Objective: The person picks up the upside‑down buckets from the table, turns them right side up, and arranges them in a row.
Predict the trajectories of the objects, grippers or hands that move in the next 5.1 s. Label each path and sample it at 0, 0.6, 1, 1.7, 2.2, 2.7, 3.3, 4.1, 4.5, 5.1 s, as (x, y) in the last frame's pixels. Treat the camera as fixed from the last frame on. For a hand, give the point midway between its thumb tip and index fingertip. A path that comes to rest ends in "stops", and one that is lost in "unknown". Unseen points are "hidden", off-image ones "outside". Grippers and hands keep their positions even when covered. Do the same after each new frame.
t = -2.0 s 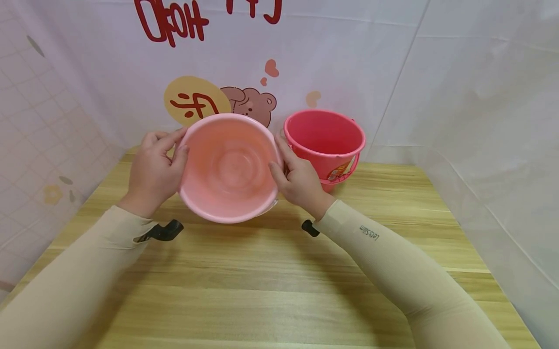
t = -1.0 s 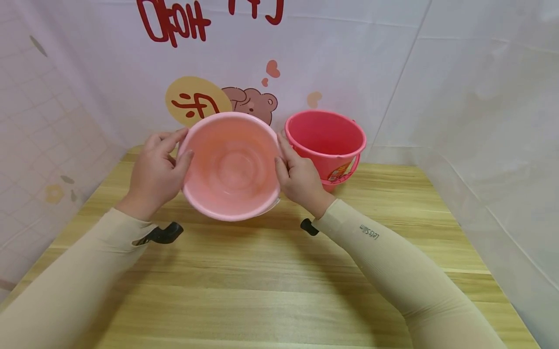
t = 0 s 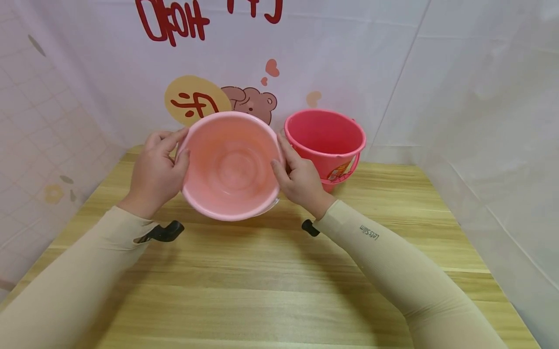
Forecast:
left hand: (188, 138) (189, 135) (190, 133) (192, 143) (188, 142) (191, 137) (201, 144) (204, 152) (203, 149) (199, 148)
right hand: (274, 148) (276, 145) (277, 146) (281, 142) (274, 146) (275, 150) (275, 147) (262, 153) (262, 153) (257, 157)

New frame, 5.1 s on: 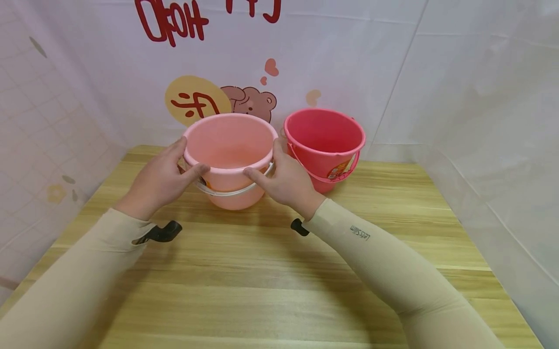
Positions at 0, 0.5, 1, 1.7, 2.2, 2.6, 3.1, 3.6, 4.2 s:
light pink bucket with white handle: (231, 161) (231, 160) (233, 157) (236, 152) (237, 150) stops
left hand: (199, 147) (203, 149) (206, 144) (207, 137) (208, 134) (209, 132) stops
right hand: (256, 156) (257, 154) (259, 150) (260, 143) (263, 139) stops

